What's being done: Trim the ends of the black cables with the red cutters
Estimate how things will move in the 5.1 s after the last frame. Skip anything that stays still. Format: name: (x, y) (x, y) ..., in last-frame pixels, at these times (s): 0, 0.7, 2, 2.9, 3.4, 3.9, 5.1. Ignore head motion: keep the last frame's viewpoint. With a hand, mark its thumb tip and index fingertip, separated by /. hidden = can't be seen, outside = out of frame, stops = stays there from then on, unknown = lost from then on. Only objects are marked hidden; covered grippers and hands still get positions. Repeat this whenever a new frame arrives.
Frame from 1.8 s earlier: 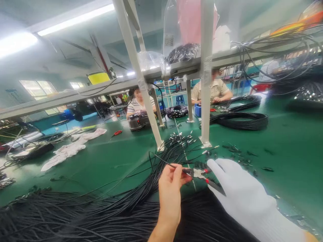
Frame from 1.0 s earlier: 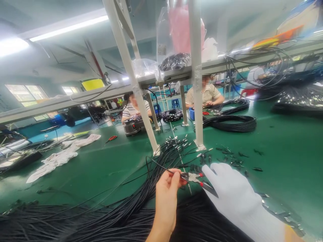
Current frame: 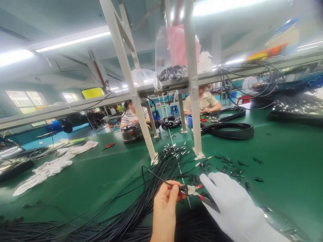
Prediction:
red and black cutters: (197, 192) (198, 193) (197, 194) (197, 201) (198, 202) (200, 192) (197, 195)
black cable with connector: (169, 184) (172, 183) (173, 184) (177, 189) (177, 190) (168, 184) (169, 182)
left hand: (180, 184)/(181, 186) (183, 186)/(182, 183) (180, 186)/(182, 185) (182, 198)/(186, 197) (185, 199)/(187, 199) (178, 187)/(177, 188) (180, 185)/(179, 186)
right hand: (207, 194)/(203, 177) (209, 195)/(208, 190) (206, 192)/(201, 177) (205, 198)/(200, 182) (205, 204)/(208, 197) (208, 194)/(209, 191) (207, 198)/(203, 183)

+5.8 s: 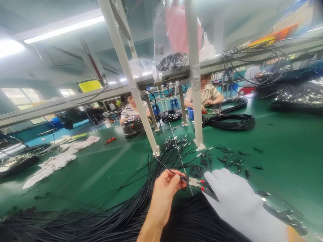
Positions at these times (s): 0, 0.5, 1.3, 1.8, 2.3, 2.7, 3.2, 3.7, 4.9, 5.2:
black cable with connector: (171, 171) (172, 171) (172, 172) (175, 172) (173, 175) (172, 185) (172, 188) (172, 188) (178, 175) (180, 175)
left hand: (182, 172)/(181, 173) (181, 173)/(181, 175) (180, 173)/(179, 180) (186, 178)/(186, 173) (185, 180)/(186, 176) (184, 184)/(188, 176) (183, 185)/(189, 176) (182, 184)/(188, 177) (184, 174)/(185, 180) (189, 175)/(188, 183)
right hand: (206, 186)/(208, 180) (204, 189)/(208, 186) (204, 186)/(207, 182) (209, 186)/(211, 186) (209, 185)/(208, 176) (210, 190)/(206, 174) (211, 190)/(211, 185) (215, 190)/(212, 191) (209, 184)/(201, 172) (210, 185)/(201, 171)

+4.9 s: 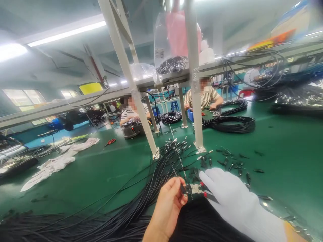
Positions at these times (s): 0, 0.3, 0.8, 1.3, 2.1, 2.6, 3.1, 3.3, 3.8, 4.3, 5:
red and black cutters: (200, 190) (203, 190) (204, 189) (200, 191) (200, 182) (200, 181) (228, 156) (221, 162) (206, 177) (203, 186) (209, 196)
black cable with connector: (178, 178) (180, 178) (184, 181) (182, 176) (182, 171) (183, 170) (183, 174) (183, 177) (177, 177) (171, 175) (173, 176)
left hand: (183, 178)/(185, 183) (189, 179)/(189, 187) (193, 189)/(189, 202) (192, 187)/(184, 199) (194, 181)/(186, 191) (195, 179)/(187, 189) (194, 183)/(193, 188) (193, 184)/(191, 184) (188, 185)/(184, 180) (179, 175)/(181, 177) (184, 179)/(187, 179)
right hand: (209, 188)/(201, 175) (210, 189)/(202, 174) (211, 189)/(209, 186) (208, 211)/(213, 217) (200, 197)/(204, 200) (198, 194)/(204, 202) (224, 160)/(224, 159) (224, 165)/(223, 163) (210, 181)/(209, 168) (209, 188)/(205, 179) (212, 200)/(214, 208)

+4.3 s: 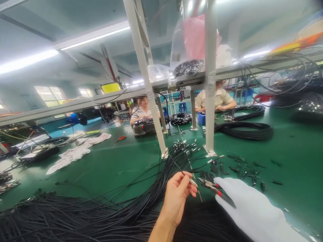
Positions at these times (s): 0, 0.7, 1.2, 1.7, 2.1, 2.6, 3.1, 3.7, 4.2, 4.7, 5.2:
red and black cutters: (215, 188) (220, 199) (216, 202) (216, 199) (215, 200) (214, 201) (214, 197) (220, 194) (224, 196) (223, 196) (217, 197)
black cable with connector: (183, 173) (186, 174) (187, 173) (194, 177) (191, 179) (193, 188) (191, 183) (200, 184) (209, 185) (205, 186) (203, 190)
left hand: (192, 174)/(192, 176) (197, 177)/(199, 179) (194, 176)/(194, 172) (196, 180)/(201, 179) (193, 173)/(195, 183) (195, 178)/(194, 187) (189, 173)/(194, 181) (195, 186)/(204, 184) (204, 195)/(211, 187) (200, 187)/(207, 183) (201, 185)/(206, 190)
right hand: (221, 191)/(217, 182) (223, 203)/(225, 211) (215, 218)/(223, 236) (216, 206)/(225, 222) (219, 197)/(216, 195) (221, 199)/(212, 186) (220, 196)/(211, 184) (227, 199)/(217, 186) (230, 202)/(220, 194) (234, 203)/(225, 198) (227, 199)/(231, 201)

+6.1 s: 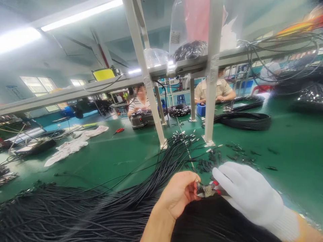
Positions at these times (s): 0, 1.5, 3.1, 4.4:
red and black cutters: (212, 190) (212, 196) (255, 142) (245, 156)
black cable with connector: (197, 183) (195, 179) (175, 138) hidden
left hand: (201, 176)/(198, 184) (196, 171)/(193, 177) (175, 130)/(175, 134) (186, 157)/(189, 156)
right hand: (222, 184)/(210, 176) (217, 187)/(213, 184) (250, 143)/(249, 155) (235, 159)/(229, 163)

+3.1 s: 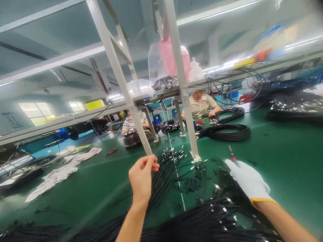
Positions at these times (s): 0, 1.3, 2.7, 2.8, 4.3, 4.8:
red and black cutters: (233, 157) (215, 176) (197, 200) (197, 200) (199, 204) (201, 205)
black cable with connector: hidden (179, 179) (166, 191) (166, 191) (168, 193) (174, 193)
left hand: (155, 154)/(156, 157) (167, 180)/(170, 179) (175, 194)/(177, 193) (175, 194)/(177, 193) (181, 198)/(181, 197) (182, 201)/(182, 196)
right hand: (229, 159)/(231, 171) (205, 180)/(204, 184) (203, 200)/(199, 183) (202, 201)/(199, 184) (203, 205)/(207, 203) (208, 203)/(201, 186)

